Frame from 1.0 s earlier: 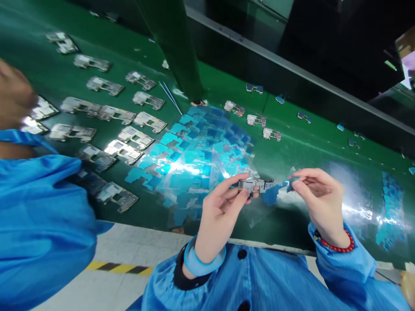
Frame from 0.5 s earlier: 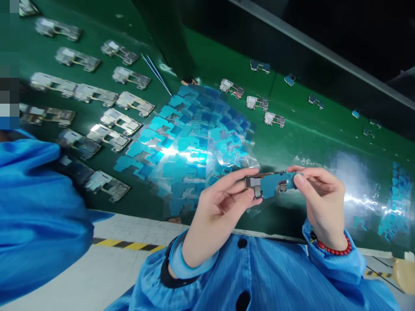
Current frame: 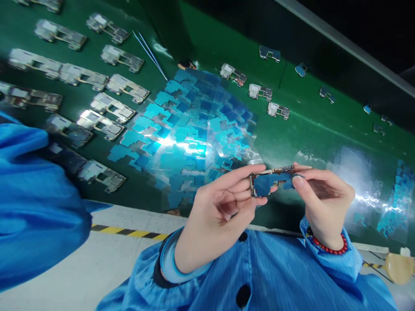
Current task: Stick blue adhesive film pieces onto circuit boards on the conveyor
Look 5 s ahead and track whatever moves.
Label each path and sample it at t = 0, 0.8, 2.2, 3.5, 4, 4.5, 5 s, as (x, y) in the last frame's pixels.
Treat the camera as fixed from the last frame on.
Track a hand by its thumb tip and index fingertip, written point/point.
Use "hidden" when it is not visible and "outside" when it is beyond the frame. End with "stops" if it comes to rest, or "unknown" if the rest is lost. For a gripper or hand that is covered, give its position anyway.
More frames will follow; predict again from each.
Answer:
circuit board with metal shields: (272, 181) (269, 179) (269, 177) hidden hidden hidden (308, 61)
blue adhesive film piece: (272, 181) (270, 181) (268, 177) (265, 174) (260, 176) (265, 168) hidden
left hand: (265, 196)/(267, 166) (262, 197)/(263, 165) (266, 188)/(264, 167) (261, 180)/(255, 165) (257, 182)/(250, 165) (254, 176)/(243, 152) (226, 176)/(230, 166)
right hand: (290, 181)/(298, 177) (289, 179)/(294, 177) (285, 179)/(290, 178) (283, 171)/(275, 178) (278, 190)/(275, 183) (282, 167)/(278, 174) (296, 94)/(302, 78)

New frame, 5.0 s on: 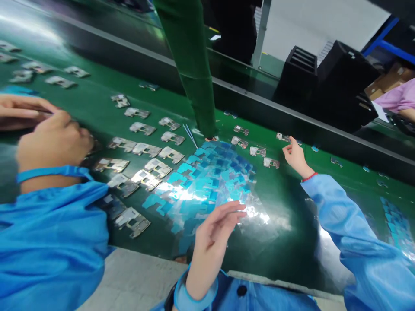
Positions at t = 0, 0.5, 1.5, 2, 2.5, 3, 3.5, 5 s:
circuit board with metal shields: (283, 137) (305, 156) stops
circuit board with metal shields: (241, 130) (241, 130) (241, 130) (241, 130) (241, 130) (241, 130) (266, 140) (254, 209)
blue adhesive film piece: hidden (245, 197) (250, 195) (253, 208) (248, 209) (245, 206) hidden (266, 213)
clear plastic backing sheet: hidden (249, 205) (252, 205) (255, 245) (254, 256) stops
left hand: (236, 213)/(238, 207) (243, 210)/(243, 221) (246, 211)/(249, 214) (245, 208)/(248, 207) (246, 210)/(252, 223) (242, 208)/(244, 217) (237, 211)/(235, 197) (252, 228)/(253, 205)
right hand: (281, 152)/(284, 142) (261, 212)/(255, 207) (267, 191)/(263, 200) (263, 204)/(260, 202) (259, 200)/(262, 207) (250, 196)/(254, 197) (265, 143)/(269, 131) (279, 212)/(281, 212)

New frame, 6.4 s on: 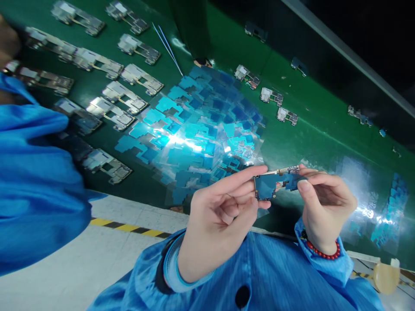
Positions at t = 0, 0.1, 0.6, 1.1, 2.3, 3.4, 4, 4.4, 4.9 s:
blue adhesive film piece: (277, 183) (276, 182) (277, 181) (279, 181) (277, 182) hidden hidden hidden (329, 92)
left hand: (261, 196)/(267, 169) (262, 197)/(269, 169) (266, 195)/(269, 168) (266, 196)/(270, 169) (264, 197)/(267, 170) (268, 185)/(269, 170) (267, 186)/(267, 171) (277, 182)/(268, 168) (235, 186)/(233, 165)
right hand: (295, 185)/(305, 183) (294, 184)/(305, 183) (295, 184)/(305, 182) (298, 183)/(306, 183) (296, 184)/(305, 185) (293, 182)/(303, 183) (306, 177)/(318, 175) (294, 176)/(288, 194) (328, 92)/(326, 101)

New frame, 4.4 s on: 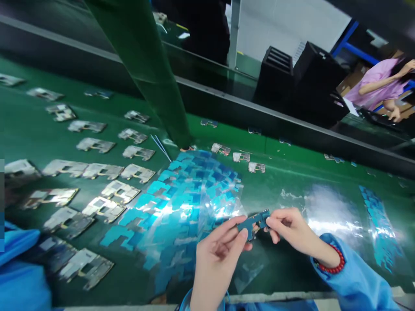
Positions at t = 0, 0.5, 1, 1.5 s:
circuit board with metal shields: (254, 224) (274, 148) (272, 153) (272, 153)
blue adhesive film piece: (254, 223) (274, 148) (272, 153) (272, 153)
blue film piece on clear backing: hidden hidden (235, 221) (246, 204)
left hand: (249, 229)/(244, 218) (214, 243)/(214, 225) (223, 222)/(223, 228) (234, 226)/(235, 222)
right hand: (265, 218)/(269, 237) (279, 144)/(281, 148) (249, 230)/(240, 225) (246, 258)/(244, 232)

